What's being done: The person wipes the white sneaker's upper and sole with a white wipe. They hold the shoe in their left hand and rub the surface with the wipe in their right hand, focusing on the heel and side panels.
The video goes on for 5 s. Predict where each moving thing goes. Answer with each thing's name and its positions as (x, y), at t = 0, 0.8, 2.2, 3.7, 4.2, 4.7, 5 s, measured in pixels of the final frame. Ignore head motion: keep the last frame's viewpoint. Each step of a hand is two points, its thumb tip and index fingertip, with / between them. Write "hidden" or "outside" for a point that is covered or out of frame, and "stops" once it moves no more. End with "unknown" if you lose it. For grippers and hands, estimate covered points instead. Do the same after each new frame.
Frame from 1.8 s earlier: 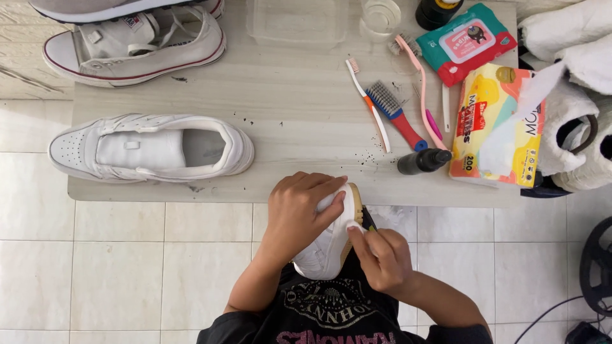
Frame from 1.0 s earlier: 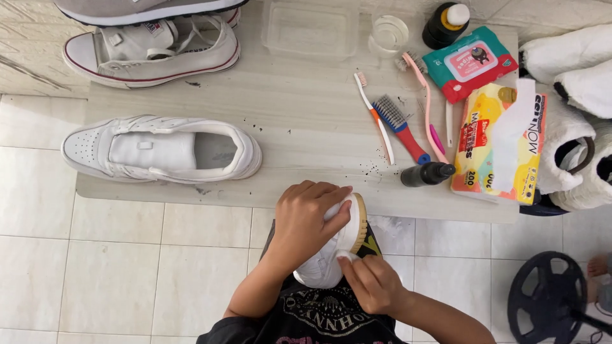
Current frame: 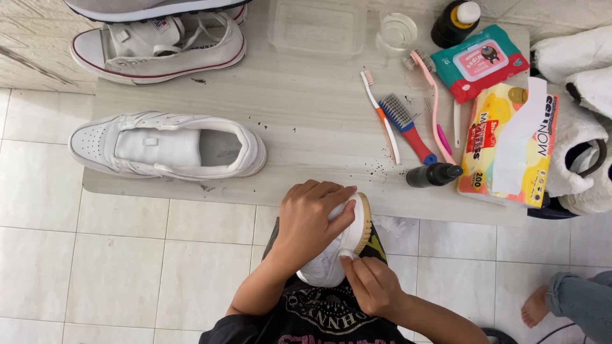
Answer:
white wipe: (348, 255) (351, 227) (351, 263) (351, 244) (356, 258) (351, 269) (338, 272)
right hand: (348, 257)/(345, 256) (364, 230)/(350, 227) (348, 266)/(347, 265) (357, 245)/(349, 247) (347, 267)/(355, 260) (348, 275)/(346, 273) (333, 281)/(337, 277)

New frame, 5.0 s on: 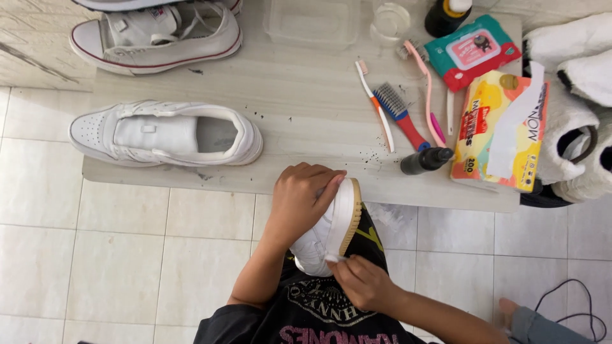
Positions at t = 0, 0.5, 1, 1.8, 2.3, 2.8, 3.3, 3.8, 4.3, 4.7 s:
white sneaker with gum sole: (325, 231) (319, 233) (312, 229) (312, 233) (309, 252) (301, 255) (304, 256) (302, 254) stops
white wipe: (333, 258) (346, 253) (353, 202) (337, 242) (345, 247) (341, 251) (338, 261) (337, 261) (330, 270) (332, 258)
left hand: (340, 177)/(342, 179) (332, 191)/(342, 189) (338, 216)/(335, 187) (328, 244)/(334, 216) (325, 279)/(332, 242) (327, 284)/(312, 257) (330, 287)/(315, 265) (329, 284)/(323, 255) (327, 283)/(319, 258) (323, 283)/(315, 258)
right hand: (328, 267)/(332, 263) (360, 265)/(348, 254) (356, 204)/(353, 200) (345, 243)/(336, 242) (349, 241)/(343, 249) (352, 244)/(339, 257) (344, 269)/(335, 266) (337, 277)/(343, 266) (331, 278)/(330, 275) (338, 263)/(331, 264)

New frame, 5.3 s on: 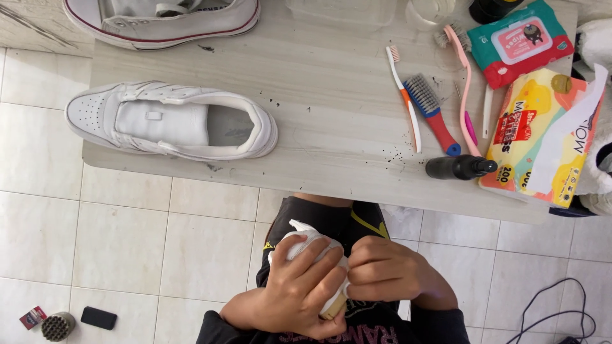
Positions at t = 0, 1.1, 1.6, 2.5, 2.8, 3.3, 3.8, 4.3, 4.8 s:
white wipe: (346, 287) (360, 277) (357, 288) (354, 292) (358, 283) (369, 267) (363, 266) (360, 275) (363, 267)
left hand: (343, 302)/(337, 274) (348, 308)/(341, 274) (349, 306)/(342, 275) (356, 316)/(345, 275) (352, 311)/(343, 277) (347, 307)/(341, 272) (349, 307)/(342, 271) (348, 303)/(343, 271) (347, 300)/(341, 265)
right hand: (351, 293)/(348, 291) (363, 283)/(362, 284) (354, 294)/(357, 296) (356, 298)/(357, 297) (357, 294)/(357, 291) (369, 279)/(370, 285) (360, 279)/(361, 283) (360, 286)/(356, 295) (352, 282)/(359, 286)

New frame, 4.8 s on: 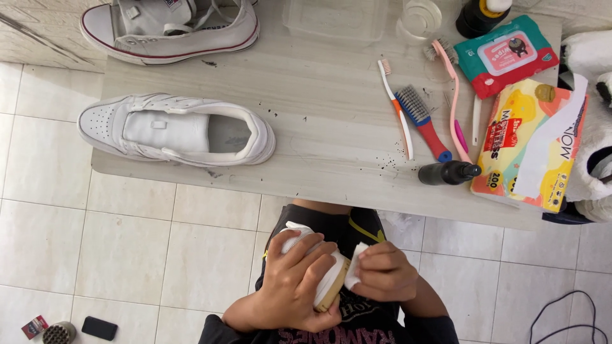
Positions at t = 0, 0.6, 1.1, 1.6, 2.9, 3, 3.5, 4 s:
white wipe: (355, 267) (354, 266) (350, 275) (346, 285) (357, 279) (350, 289) (356, 282) (354, 289)
left hand: (337, 297)/(331, 263) (338, 297)/(332, 260) (340, 296)/(336, 261) (344, 301)/(340, 262) (345, 301)/(341, 265) (351, 303)/(342, 266) (346, 294)/(342, 262) (349, 300)/(344, 264)
right hand: (344, 282)/(352, 285) (345, 281)/(350, 285) (373, 284)/(350, 278) (353, 292)/(346, 294) (357, 288)/(355, 296) (351, 300)/(351, 305) (356, 285)/(357, 288) (356, 296)/(354, 297)

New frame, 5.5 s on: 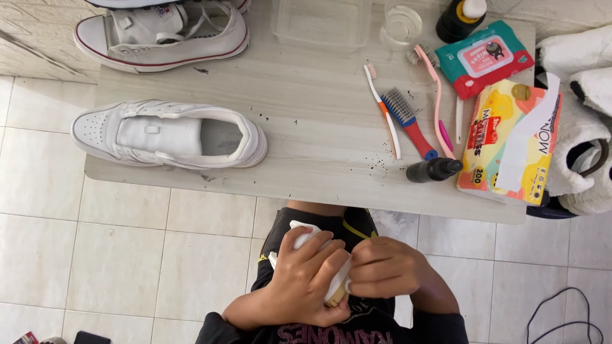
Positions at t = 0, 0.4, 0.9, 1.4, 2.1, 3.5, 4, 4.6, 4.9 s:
white wipe: (348, 284) (353, 272) (351, 276) (349, 274) (347, 274) (341, 283) (334, 293) (341, 288) (351, 278)
left hand: (346, 291)/(342, 258) (342, 293)/(337, 258) (342, 293)/(339, 258) (341, 291)/(338, 255) (343, 290)/(339, 248) (324, 304)/(329, 266) (339, 300)/(345, 258) (339, 304)/(342, 265) (337, 305)/(342, 263)
right hand: (349, 288)/(350, 286) (351, 277)/(354, 279) (352, 283)/(351, 288) (351, 282)/(347, 288) (349, 277)/(347, 284) (353, 280)/(339, 285) (340, 296)/(337, 292) (356, 294)/(341, 290) (363, 272)/(351, 278)

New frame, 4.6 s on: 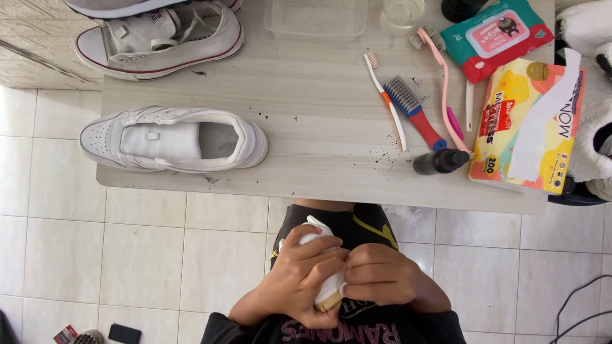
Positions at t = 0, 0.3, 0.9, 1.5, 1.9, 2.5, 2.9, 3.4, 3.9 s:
white sneaker with gum sole: (319, 265) (322, 265) (322, 252) (319, 251) (318, 249) (319, 251) stops
white wipe: (343, 289) (354, 278) (371, 246) (354, 262) (346, 278) (347, 278) (354, 263) (352, 270) (349, 276)
left hand: (341, 305)/(343, 266) (340, 306)/(344, 264) (358, 274)/(336, 233) (348, 270)/(343, 238) (350, 273)/(342, 238) (353, 276)/(344, 241) (347, 272)/(345, 240) (349, 273)/(344, 241) (353, 276)/(348, 243)
right hand: (357, 295)/(344, 290) (366, 272)/(354, 278) (370, 261)/(371, 252) (363, 264)/(352, 263) (353, 282)/(344, 279) (349, 281)/(344, 277) (357, 265)/(352, 262) (351, 278)/(351, 270) (351, 280)/(353, 281)

